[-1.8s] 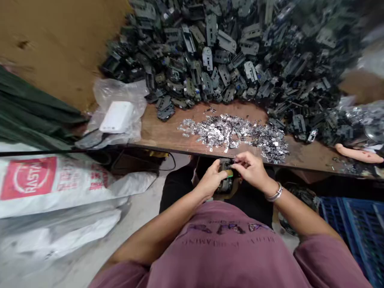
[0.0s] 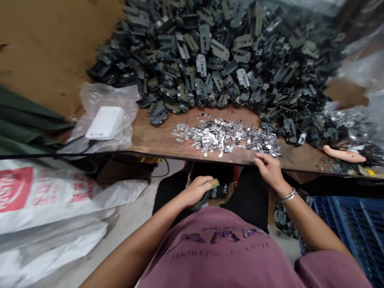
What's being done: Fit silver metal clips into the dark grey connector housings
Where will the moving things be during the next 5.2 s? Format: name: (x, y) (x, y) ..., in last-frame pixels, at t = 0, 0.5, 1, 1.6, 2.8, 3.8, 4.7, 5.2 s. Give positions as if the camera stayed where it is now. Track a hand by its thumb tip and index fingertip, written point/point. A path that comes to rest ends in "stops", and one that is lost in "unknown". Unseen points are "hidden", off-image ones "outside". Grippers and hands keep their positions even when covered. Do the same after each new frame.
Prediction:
dark grey connector housing: hidden (291, 128) (222, 170) (216, 170) (219, 177) (219, 174) (215, 173) (216, 174)
left hand: (217, 181)/(209, 189) (228, 182)/(225, 180) (230, 169)/(229, 170) (226, 174)/(222, 172) (228, 186)/(222, 175) (222, 172)/(224, 166) (224, 180)/(219, 174) (224, 181)/(219, 175)
right hand: (258, 158)/(255, 155) (289, 132)/(292, 127) (243, 159)/(239, 158) (247, 158)/(245, 159) (236, 178)/(230, 179) (234, 149)/(234, 151) (223, 175)/(219, 175) (224, 175)/(218, 175)

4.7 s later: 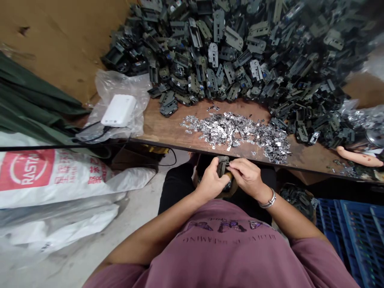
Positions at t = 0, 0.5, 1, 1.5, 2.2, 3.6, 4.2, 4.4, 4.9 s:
dark grey connector housing: (223, 166) (223, 168) (221, 170) (208, 176) hidden hidden hidden hidden hidden
dark grey connector housing: hidden hidden hidden hidden (286, 119) (235, 138) (241, 153) (241, 162) (237, 168)
small silver metal clip: hidden hidden hidden hidden hidden hidden (264, 151) (254, 160) hidden
left hand: (230, 174)/(226, 167) (230, 175)/(226, 168) (230, 174)/(222, 175) (206, 156)/(213, 167) (228, 173)/(224, 166) (236, 131)/(240, 141) (250, 161)/(245, 156) (249, 172)/(245, 163) (244, 178)/(239, 172)
right hand: (230, 169)/(226, 168) (231, 169)/(225, 168) (236, 172)/(232, 168) (249, 165)/(247, 163) (284, 130)/(282, 122) (255, 154)/(254, 156) (264, 154)/(265, 155) (258, 163)/(256, 165) (255, 173)/(248, 172)

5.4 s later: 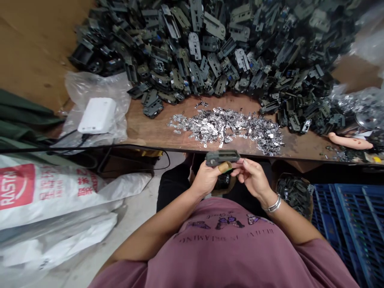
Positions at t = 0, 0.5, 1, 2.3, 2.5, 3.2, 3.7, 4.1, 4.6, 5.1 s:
dark grey connector housing: (222, 158) (212, 148) (215, 149) (217, 178) (221, 181) (215, 171) (218, 165) (216, 166) (214, 168) hidden
left hand: (229, 165)/(227, 160) (218, 149)/(219, 145) (220, 153)/(220, 148) (223, 184)/(224, 172) (222, 197)/(226, 174) (221, 158)/(220, 159) (229, 171)/(225, 163) (228, 173)/(221, 165) (224, 174)/(216, 171) unknown
right hand: (242, 161)/(237, 161) (214, 161)/(224, 148) (216, 161)/(222, 153) (233, 172)/(228, 165) (233, 174)/(229, 165) (242, 139)/(242, 143) (224, 163)/(224, 165) (223, 166)/(221, 167) (230, 169)/(226, 161) (242, 166)/(239, 164)

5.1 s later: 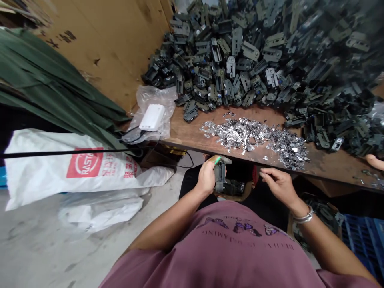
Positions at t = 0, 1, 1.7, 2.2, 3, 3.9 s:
dark grey connector housing: hidden (273, 129) (245, 164) (241, 170) (239, 173) (231, 173)
right hand: (263, 174)/(260, 171) (280, 136)/(278, 136) (260, 161)/(260, 164) (258, 173)/(251, 173) (250, 168)/(247, 169) (256, 150)/(255, 153)

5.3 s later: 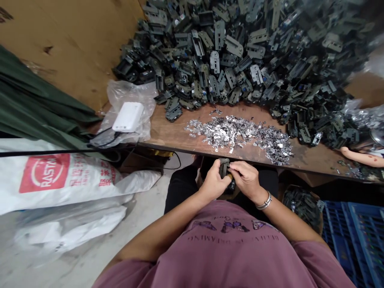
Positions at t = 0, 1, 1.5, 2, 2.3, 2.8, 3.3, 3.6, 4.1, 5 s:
dark grey connector housing: (224, 168) (219, 170) (210, 176) hidden hidden hidden hidden hidden hidden hidden
dark grey connector housing: hidden hidden hidden (293, 124) (285, 125) (234, 166) (234, 163) (234, 171) (228, 176) (227, 178)
left hand: (232, 175)/(228, 168) (227, 173)/(222, 175) (213, 162)/(215, 169) (227, 170)/(222, 170) (234, 166)/(234, 173) (241, 168)/(237, 168) (244, 171)/(234, 162) (244, 180)/(238, 167) (241, 187)/(232, 174) (238, 187)/(232, 176)
right hand: (231, 168)/(227, 169) (237, 180)/(231, 178) (250, 170)/(246, 167) (291, 129)/(298, 129) (288, 130)/(287, 129) (256, 146)/(256, 147) (249, 162)/(249, 165) (247, 171)/(245, 174) (244, 180)/(237, 180) (243, 183)/(234, 183)

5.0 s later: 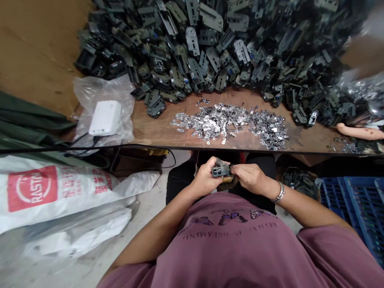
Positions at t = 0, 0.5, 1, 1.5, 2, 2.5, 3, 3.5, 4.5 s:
dark grey connector housing: (221, 170) (219, 170) (220, 166) (211, 163) (216, 166) (216, 159) (214, 160) (202, 169) hidden
left hand: (233, 179)/(226, 167) (231, 176)/(221, 165) (222, 164)/(224, 159) (216, 152)/(214, 151) (222, 156)/(221, 153) (225, 165)/(221, 157) (221, 162)/(215, 165) (196, 152)/(204, 158) (231, 166)/(228, 167)
right hand: (238, 173)/(229, 175) (231, 166)/(228, 163) (230, 158)/(223, 152) (242, 139)/(242, 142) (238, 138)/(239, 142) (223, 158)/(220, 161) (230, 159)/(224, 156) (241, 153)/(239, 151) (280, 105)/(285, 100)

